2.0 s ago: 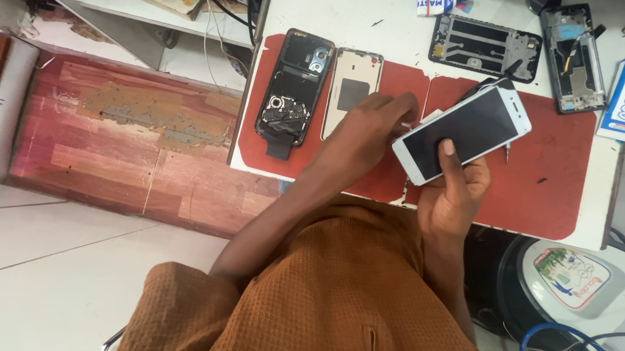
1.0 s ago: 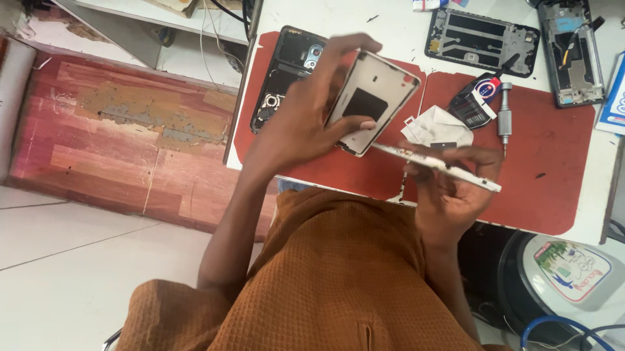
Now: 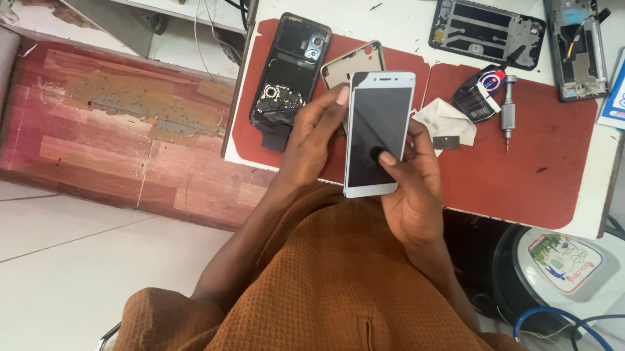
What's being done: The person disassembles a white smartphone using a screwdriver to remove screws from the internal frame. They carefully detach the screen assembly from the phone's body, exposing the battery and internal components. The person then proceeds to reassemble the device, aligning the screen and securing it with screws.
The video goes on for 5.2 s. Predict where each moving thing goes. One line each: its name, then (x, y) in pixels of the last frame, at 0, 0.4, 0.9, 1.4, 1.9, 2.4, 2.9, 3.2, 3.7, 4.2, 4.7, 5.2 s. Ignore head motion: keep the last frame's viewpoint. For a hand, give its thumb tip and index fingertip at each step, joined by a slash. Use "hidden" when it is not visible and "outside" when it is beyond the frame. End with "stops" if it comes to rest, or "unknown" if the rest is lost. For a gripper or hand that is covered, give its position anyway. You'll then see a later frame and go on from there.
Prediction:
white smartphone: (379, 135) (371, 133) (360, 140) (357, 150) (363, 154) (366, 154) (366, 153) (361, 142) (352, 148) (350, 161) (353, 158) (363, 163)
gold phone back cover: (363, 105) (376, 112) (384, 117) (384, 125) (382, 130) (386, 130) (388, 131) (375, 119) (383, 124) (386, 145) (385, 150) (392, 152)
silver precision screwdriver: (509, 112) (509, 112) (509, 112) (509, 112) (509, 112) (509, 112) (509, 112) (509, 112) (509, 112) (498, 110) (533, 141) (481, 186)
left hand: (341, 99)/(367, 92) (361, 106)/(376, 99) (355, 102)/(372, 101) (364, 125)/(368, 125) (380, 141)/(376, 135) (384, 150)/(379, 141) (393, 159)/(384, 148) (390, 119)/(381, 116) (355, 109)/(363, 136) (357, 118)/(405, 129) (354, 123)/(400, 136) (381, 136)/(385, 144)
right hand: (384, 158)/(395, 121) (374, 157)/(392, 124) (373, 172)/(383, 131) (386, 176)/(383, 151) (396, 166)/(393, 166) (396, 172)/(396, 168) (396, 170)/(395, 174) (401, 161)/(390, 142) (376, 175)/(383, 141) (484, 124)/(505, 114) (512, 166)/(513, 146) (444, 177)/(461, 168)

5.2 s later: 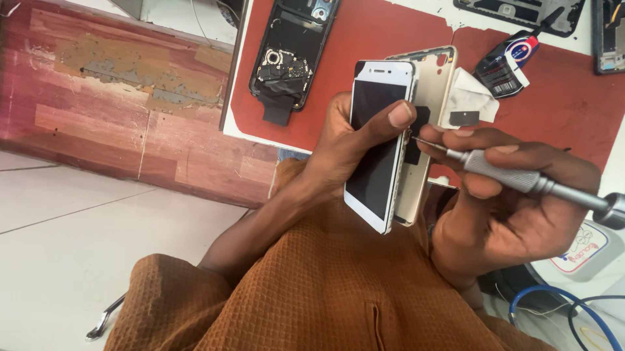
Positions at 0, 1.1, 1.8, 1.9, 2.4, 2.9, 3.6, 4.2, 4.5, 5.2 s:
white smartphone: (379, 146) (380, 147) (365, 137) (367, 140) (378, 143) (379, 144) (377, 146) (380, 147) stops
gold phone back cover: (412, 135) (412, 138) (397, 125) (399, 127) (402, 128) (405, 130) (404, 132) (403, 133) (405, 131) (409, 134)
silver precision screwdriver: (522, 179) (523, 187) (537, 171) (529, 167) (517, 183) (517, 187) (515, 190) (516, 195) (522, 188) (523, 191)
left hand: (403, 116)/(404, 125) (414, 124)/(408, 137) (386, 104)/(405, 118) (383, 104)/(404, 118) (402, 120)/(415, 112) (404, 125)/(404, 123) (405, 131)/(410, 120) (413, 133)/(410, 122) (415, 132)/(410, 128) (408, 128)/(410, 127)
right hand: (479, 168)/(497, 156) (476, 163)/(489, 159) (505, 164)/(527, 143) (496, 166)/(513, 143) (475, 175)/(495, 158) (470, 177)/(491, 164) (469, 173)/(489, 163) (473, 164)/(489, 163) (475, 168)/(490, 166) (478, 175)/(498, 165)

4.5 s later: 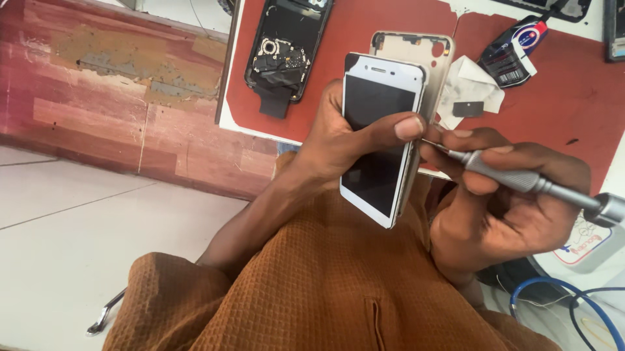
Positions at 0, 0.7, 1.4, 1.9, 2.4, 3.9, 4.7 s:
white smartphone: (382, 139) (380, 141) (383, 143) (389, 148) (390, 155) stops
gold phone back cover: (405, 123) (409, 126) (409, 128) (422, 133) (425, 141) stops
silver precision screwdriver: (527, 181) (528, 185) (526, 194) (546, 203) (541, 218) stops
left hand: (416, 123)/(411, 120) (408, 120)/(410, 118) (416, 124)/(412, 121) (415, 114)/(419, 125) (411, 124)/(421, 132) (416, 133)/(421, 131) (420, 137)/(424, 137)
right hand: (478, 161)/(493, 158) (481, 169)/(502, 157) (475, 178)/(498, 158) (483, 171)/(506, 165) (481, 195)/(515, 175) (479, 189)/(516, 174) (464, 196)/(504, 175)

